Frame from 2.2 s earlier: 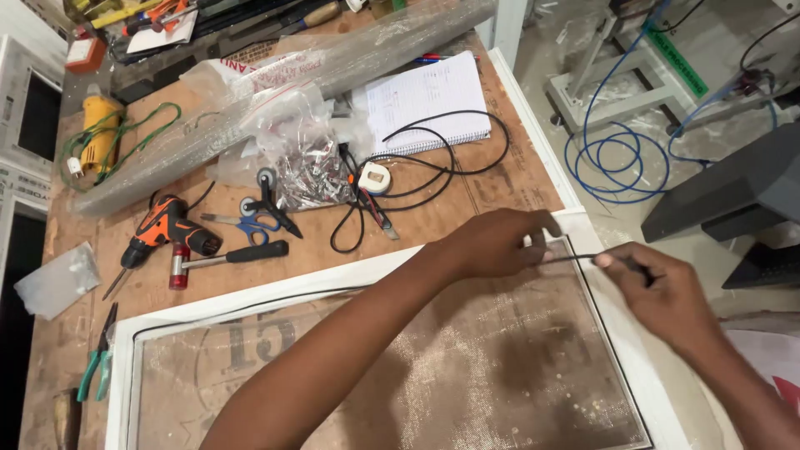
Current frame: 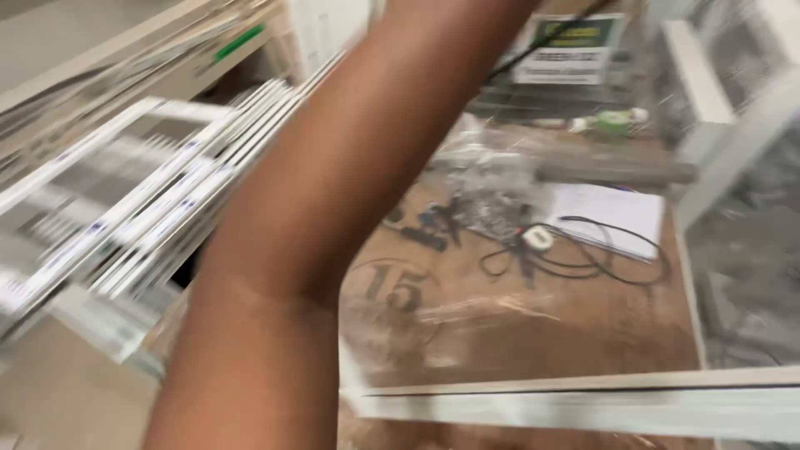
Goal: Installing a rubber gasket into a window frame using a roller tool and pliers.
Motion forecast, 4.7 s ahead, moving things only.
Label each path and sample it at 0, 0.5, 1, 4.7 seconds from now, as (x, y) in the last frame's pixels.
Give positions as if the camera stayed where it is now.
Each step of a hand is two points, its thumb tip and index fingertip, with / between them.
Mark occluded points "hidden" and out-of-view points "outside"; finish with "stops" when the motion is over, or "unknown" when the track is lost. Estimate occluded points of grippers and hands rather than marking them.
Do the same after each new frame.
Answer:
white window frame with mesh: (538, 250) (429, 277) (315, 321) (457, 430)
black rubber gasket strip: (544, 40) (426, 300) (308, 406) outside
left hand: (652, 111)/(643, 8) (341, 178)/(293, 174) (221, 334)/(159, 345) (328, 449)/outside

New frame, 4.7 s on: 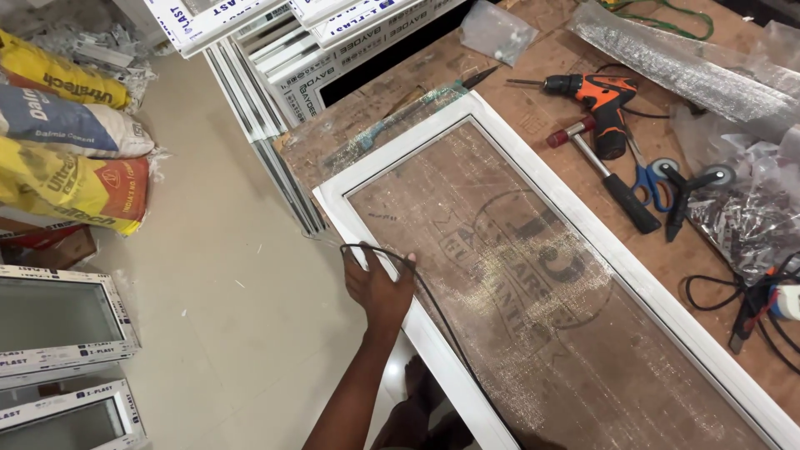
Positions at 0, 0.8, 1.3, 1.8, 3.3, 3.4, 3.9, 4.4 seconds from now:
white window frame with mesh: (550, 306) (545, 299) (539, 315) (530, 324) (552, 409) (549, 412) (554, 431) (551, 405)
black rubber gasket strip: (444, 325) (431, 310) (547, 274) (580, 317) (538, 344) (534, 341) (523, 342) (524, 330)
small metal blade: hidden (386, 272) (380, 258) (369, 248) outside outside outside hidden
left hand: (414, 260)/(361, 245) (408, 258)/(382, 248) (402, 251)/(392, 252) (388, 242)/(374, 239) outside outside outside outside

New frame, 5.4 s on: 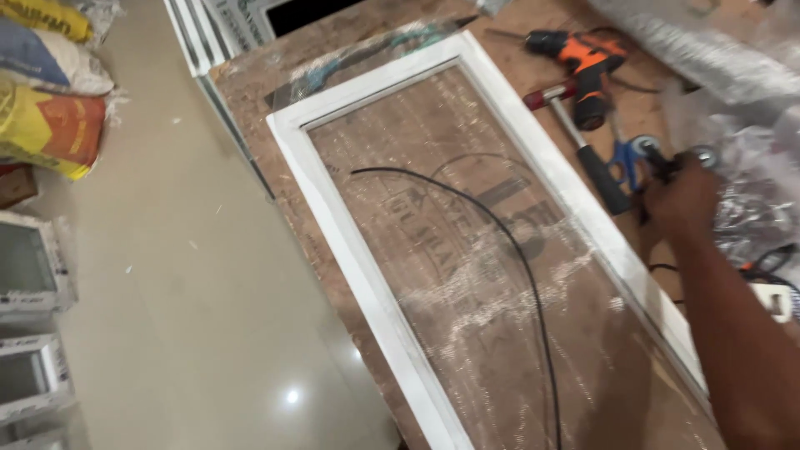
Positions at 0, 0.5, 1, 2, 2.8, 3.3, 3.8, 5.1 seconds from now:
white window frame with mesh: hidden (496, 290) (545, 413) (546, 411) (554, 429) (554, 430) (556, 434) (555, 442)
black two-wheel roller tool: (666, 169) (715, 301) outside outside outside outside outside outside
right hand: (645, 174)/(673, 167) (664, 293)/(686, 292) outside outside outside outside outside outside

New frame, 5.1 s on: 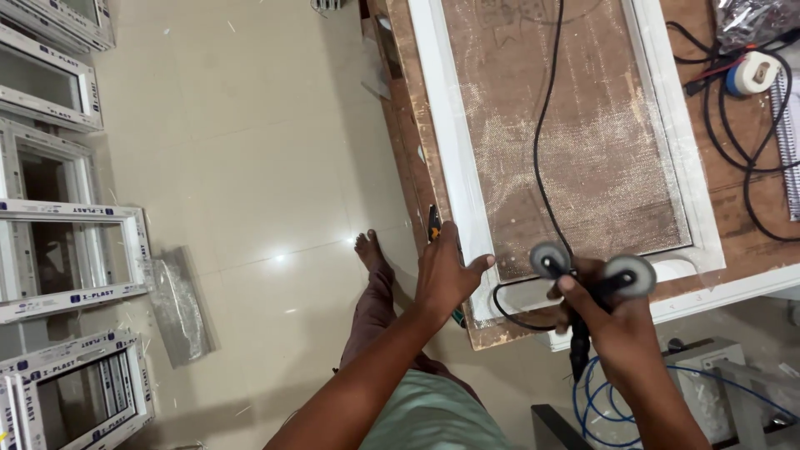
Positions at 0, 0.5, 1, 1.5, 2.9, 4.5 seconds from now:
white window frame with mesh: (560, 106) (556, 103) (555, 103) (556, 112) (506, 208) (562, 100)
black two-wheel roller tool: (585, 294) (578, 312) (540, 283) hidden (362, 235) hidden
left hand: (492, 260)/(459, 242) (491, 261)/(458, 245) (491, 259)/(456, 243) (488, 259)/(458, 243) (507, 261)/(526, 247) (529, 268)/(523, 261)
right hand: (563, 282)/(565, 266) (558, 305)/(569, 284) (569, 302)/(621, 248) (473, 293)/(482, 267) (343, 344)/(349, 332) (588, 392)/(599, 379)

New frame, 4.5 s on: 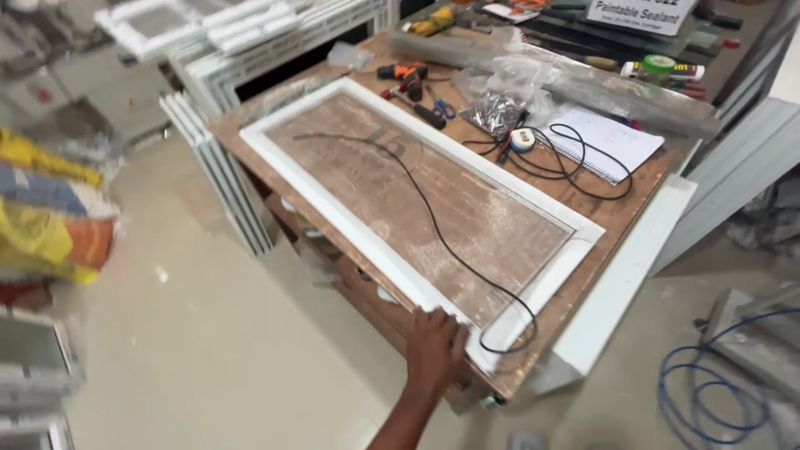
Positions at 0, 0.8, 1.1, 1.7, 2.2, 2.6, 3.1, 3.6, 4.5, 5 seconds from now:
white window frame with mesh: (412, 200) (423, 252) (423, 250) (419, 252) (419, 255) (421, 260) stops
black two-wheel roller tool: hidden (504, 419) (504, 417) (508, 416) (509, 425) (505, 418) (504, 412) (486, 390) (483, 393) (459, 361)
left hand: (465, 328)/(459, 327) (459, 420)/(425, 418) (455, 420)/(421, 413) (457, 422)/(422, 415) (437, 387)/(411, 396) (435, 390)/(412, 395) (431, 392)/(411, 397) (434, 395)/(414, 400) (414, 363)/(393, 372) (413, 366)/(395, 374)
right hand: (589, 425)/(590, 407) (489, 429)/(504, 426) (483, 427)/(499, 425) (481, 428)/(492, 425) (483, 433)/(492, 432) (478, 429)/(491, 428) (480, 423)/(488, 421) (460, 401)/(474, 404) (456, 399)/(468, 402) (437, 373)/(452, 377)

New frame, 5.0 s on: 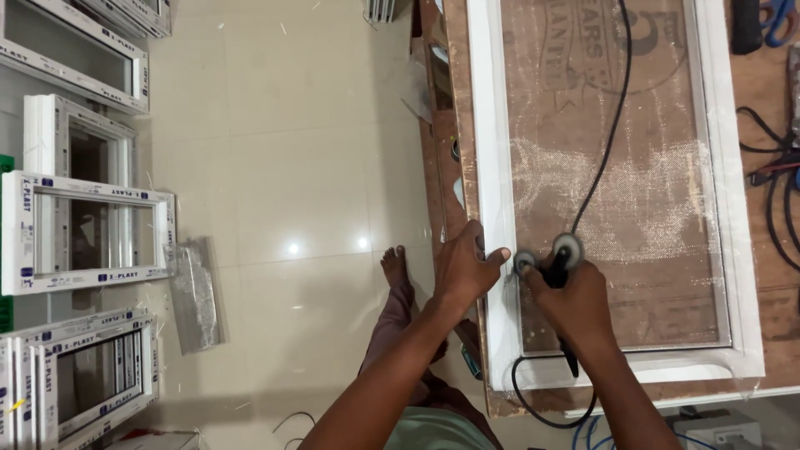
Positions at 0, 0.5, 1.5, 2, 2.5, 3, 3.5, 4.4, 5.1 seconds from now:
white window frame with mesh: (606, 150) (609, 146) (610, 148) (609, 141) (606, 144) (608, 139) (613, 153) (605, 147) (607, 131)
black two-wheel roller tool: (554, 273) (555, 277) (545, 230) (538, 234) (538, 248) (539, 218) (542, 191) (538, 195) (543, 164)
left hand: (507, 252)/(483, 245) (515, 219)/(480, 216) (507, 215)/(483, 211) (506, 186)/(471, 190) (500, 188)/(474, 193) (502, 184)/(479, 187) (505, 196)/(480, 200) (500, 160)/(474, 160) (500, 164)/(471, 155)
right hand: (528, 277)/(539, 287) (528, 274)/(535, 282) (521, 232)/(536, 246) (516, 238)/(531, 247) (515, 250)/(530, 261) (515, 221)/(531, 232) (517, 196)/(534, 211) (513, 196)/(529, 209) (515, 166)/(533, 183)

